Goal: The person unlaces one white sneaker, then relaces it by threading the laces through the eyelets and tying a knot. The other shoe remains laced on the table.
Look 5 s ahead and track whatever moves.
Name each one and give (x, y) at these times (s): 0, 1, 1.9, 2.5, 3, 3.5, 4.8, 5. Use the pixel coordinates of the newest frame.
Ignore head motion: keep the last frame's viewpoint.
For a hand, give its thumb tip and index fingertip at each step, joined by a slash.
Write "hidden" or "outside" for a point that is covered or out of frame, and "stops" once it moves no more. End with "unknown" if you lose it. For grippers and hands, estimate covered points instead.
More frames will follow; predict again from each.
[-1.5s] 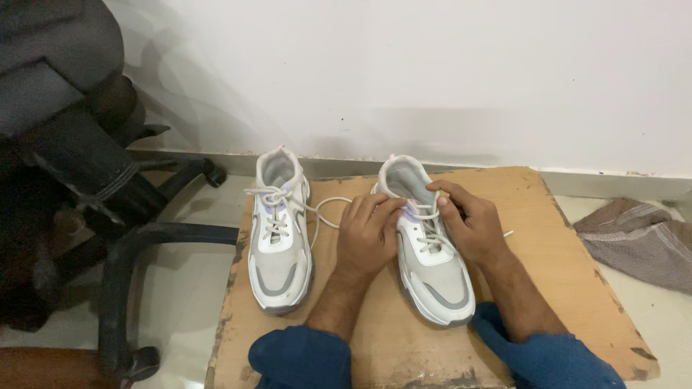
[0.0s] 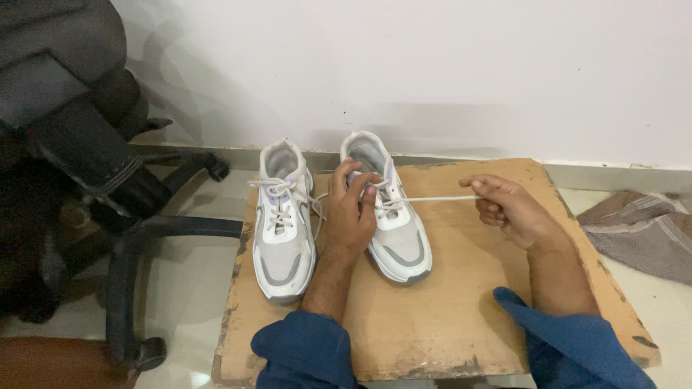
white shoelace: (405, 200) (413, 205) (372, 221) (388, 201) (394, 203) (396, 205) (400, 200) (399, 200)
left hand: (370, 187)/(376, 179) (380, 195)/(386, 184) (312, 175)/(309, 169) (380, 194)/(380, 186) (384, 196)/(393, 188) (395, 205)/(391, 195) stops
right hand: (484, 185)/(464, 184) (501, 158)/(491, 153) (413, 204)/(417, 194) (396, 204)/(402, 192) (407, 200)/(403, 188) stops

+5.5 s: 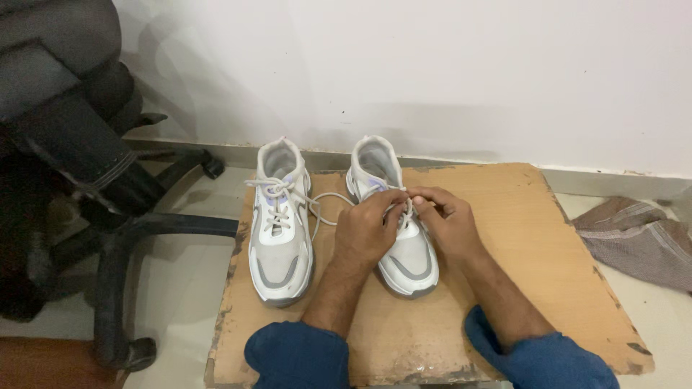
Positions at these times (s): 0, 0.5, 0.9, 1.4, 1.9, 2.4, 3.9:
white and grey sneaker: (393, 218) (397, 219) (397, 217) (395, 219) (393, 213) (389, 212) (386, 203)
white shoelace: (405, 206) (419, 197) (421, 193) (424, 206) (394, 210) (389, 205) (389, 198)
left hand: (402, 205)/(401, 194) (402, 205)/(403, 190) (388, 203)/(397, 192) (384, 211)/(392, 200) (383, 205)/(383, 206) (379, 209)/(376, 200) (379, 208)/(381, 196)
right hand: (415, 201)/(408, 192) (489, 182)/(477, 182) (537, 169)/(524, 168) (522, 178)/(526, 164) (401, 214)/(404, 208) (394, 211)/(409, 208) (397, 207)/(400, 196)

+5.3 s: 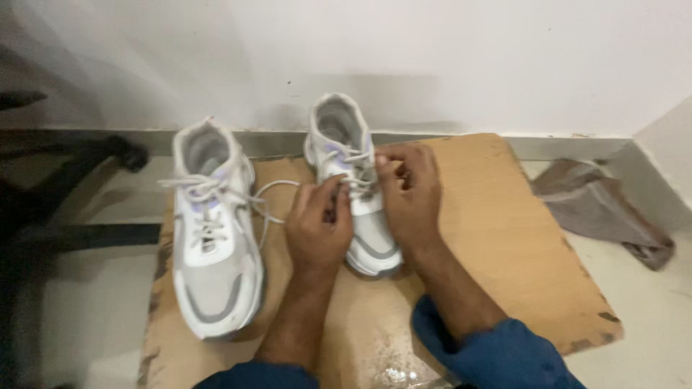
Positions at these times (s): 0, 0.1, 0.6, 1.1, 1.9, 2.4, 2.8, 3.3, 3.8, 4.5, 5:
white and grey sneaker: (355, 186) (354, 183) (358, 179) (357, 178) (357, 185) (354, 186) (352, 187) (354, 187) (354, 195) (363, 212) (365, 214)
white shoelace: (357, 176) (360, 173) (357, 171) (354, 169) (353, 176) (352, 174) (349, 174) (350, 174) (351, 176) (361, 194) (361, 192)
left hand: (346, 187)/(341, 173) (350, 184)/(345, 174) (349, 180)/(345, 163) (345, 178)/(343, 163) (339, 182)/(337, 165) (350, 178)/(333, 171) (346, 179)/(329, 175) (344, 181)/(333, 180) stops
right hand: (369, 157)/(369, 152) (383, 159)/(384, 153) (369, 162)/(374, 150) (372, 179)/(365, 162) (366, 189)/(355, 172) (364, 191)/(351, 172) (365, 194)/(347, 175) (370, 184)/(363, 172) (375, 180)/(356, 134) (379, 166)/(375, 164) (373, 183)/(361, 183)

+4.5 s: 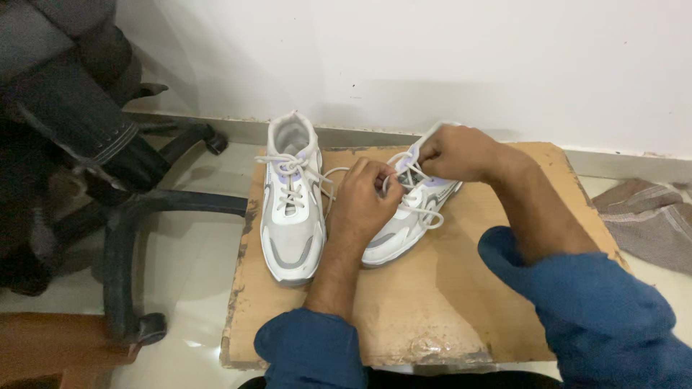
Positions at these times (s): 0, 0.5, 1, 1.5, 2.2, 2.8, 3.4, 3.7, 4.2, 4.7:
white and grey sneaker: (412, 202) (414, 204) (414, 205) (419, 205) (426, 204) stops
white shoelace: (411, 186) (412, 184) (412, 185) (425, 183) (433, 193) (437, 193) (433, 193) (435, 188) (434, 193) (433, 193)
left hand: (395, 181)/(389, 173) (395, 181)/(392, 174) (399, 186)/(399, 167) (404, 184)/(408, 163) (434, 174)/(433, 164) (432, 170)/(430, 167) (437, 172)/(435, 163) (432, 169)/(437, 156) (432, 173)/(442, 165) (424, 172)/(438, 165)
right hand: (429, 163)/(424, 163) (422, 178)/(410, 178) (425, 169)/(424, 167) (450, 164)/(453, 166) (444, 169)/(443, 165) (457, 180)/(457, 161) (456, 178)/(453, 156) (454, 173)/(463, 146) (453, 176)/(482, 139) (452, 174)/(467, 147)

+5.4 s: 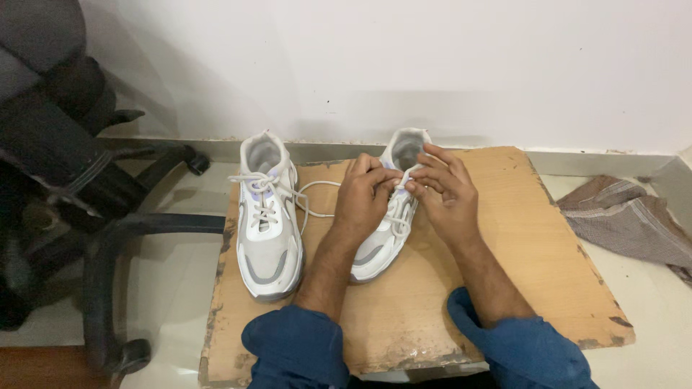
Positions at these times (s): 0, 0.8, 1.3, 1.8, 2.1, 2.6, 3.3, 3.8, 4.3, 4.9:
white shoelace: (400, 198) (404, 194) (407, 195) (404, 188) stops
left hand: (395, 182)/(400, 174) (383, 188)/(399, 173) (384, 202)/(400, 183) (380, 187)/(378, 178) (387, 193)/(393, 169) (390, 187)/(385, 178) (372, 194)/(386, 180) (380, 182)/(383, 167) (358, 174)/(366, 165) (373, 177)/(371, 165)
right hand: (409, 186)/(413, 175) (429, 170)/(435, 166) (430, 172)/(436, 169) (436, 170)/(440, 168) (427, 172)/(433, 167) (431, 171)/(432, 164) (479, 156)/(474, 152) (422, 177)/(428, 169) (461, 157)/(469, 160) (467, 163)/(474, 159)

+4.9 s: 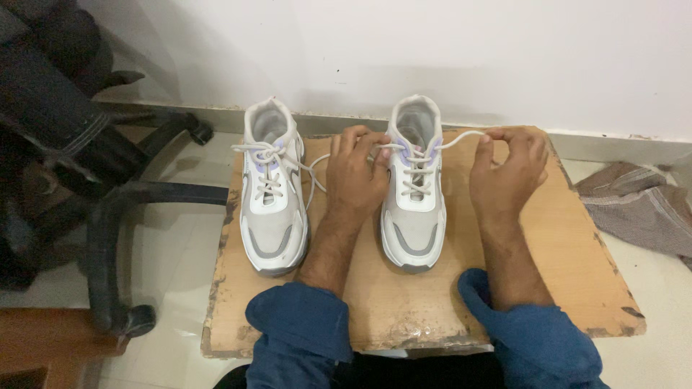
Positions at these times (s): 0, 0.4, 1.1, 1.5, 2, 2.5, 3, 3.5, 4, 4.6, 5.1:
white and grey sneaker: (414, 186) (412, 185) (422, 180) (429, 176) (427, 178) (431, 177) (432, 184) stops
white shoelace: (417, 161) (414, 165) (425, 158) (431, 155) (427, 158) (432, 157) (434, 158) (435, 158) (433, 168) stops
left hand: (386, 152)/(385, 139) (391, 150)/(394, 143) (380, 152)/(384, 147) (382, 146)/(383, 142) (386, 148)/(393, 163) (379, 143)/(386, 160) (419, 161)/(415, 161) (427, 162)/(430, 149) (419, 164)/(416, 136) (355, 132)/(347, 133) (398, 157)/(360, 142)
right hand: (487, 141)/(495, 137) (440, 149)/(448, 145) (471, 138)/(476, 141) (479, 136)/(482, 144) (472, 136)/(466, 147) (493, 129)/(484, 147) (481, 134)/(475, 149) (506, 147)/(488, 150) (471, 136)/(459, 149) (492, 136)/(487, 137) (459, 149)/(455, 139)

